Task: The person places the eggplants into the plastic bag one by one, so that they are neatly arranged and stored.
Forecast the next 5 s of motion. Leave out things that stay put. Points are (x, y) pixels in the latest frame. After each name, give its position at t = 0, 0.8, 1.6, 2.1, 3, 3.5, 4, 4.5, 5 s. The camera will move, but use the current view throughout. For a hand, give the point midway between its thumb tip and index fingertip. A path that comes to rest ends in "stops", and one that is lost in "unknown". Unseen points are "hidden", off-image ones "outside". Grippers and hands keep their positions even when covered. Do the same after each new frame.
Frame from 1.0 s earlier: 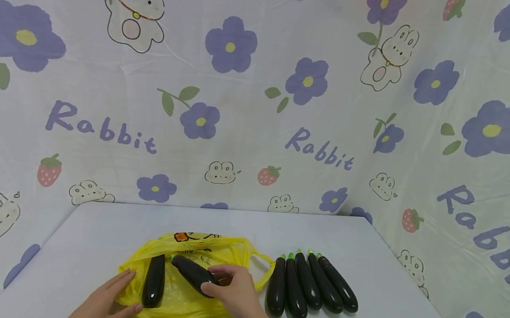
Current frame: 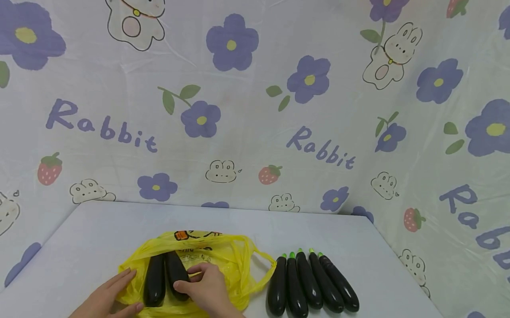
right hand: (191, 266) (187, 271) (187, 271) (187, 272) (190, 272) (202, 264) (228, 259) (243, 254) (274, 247)

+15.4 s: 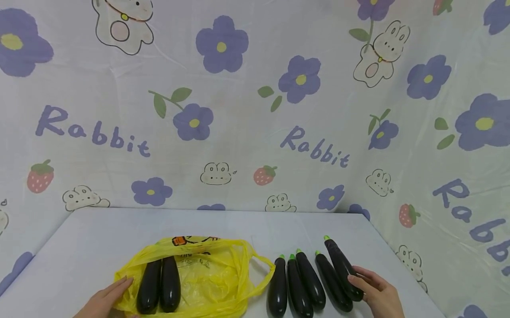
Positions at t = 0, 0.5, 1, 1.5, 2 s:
dark purple eggplant: (343, 269) (339, 268) (330, 268) (321, 268) (315, 268)
right hand: (345, 258) (340, 257) (332, 257) (325, 258) (319, 258)

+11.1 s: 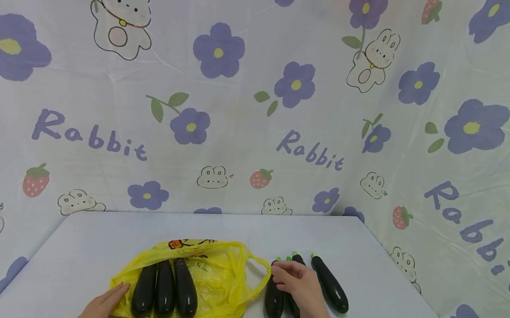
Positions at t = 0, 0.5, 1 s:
right hand: (275, 254) (316, 258) (340, 259)

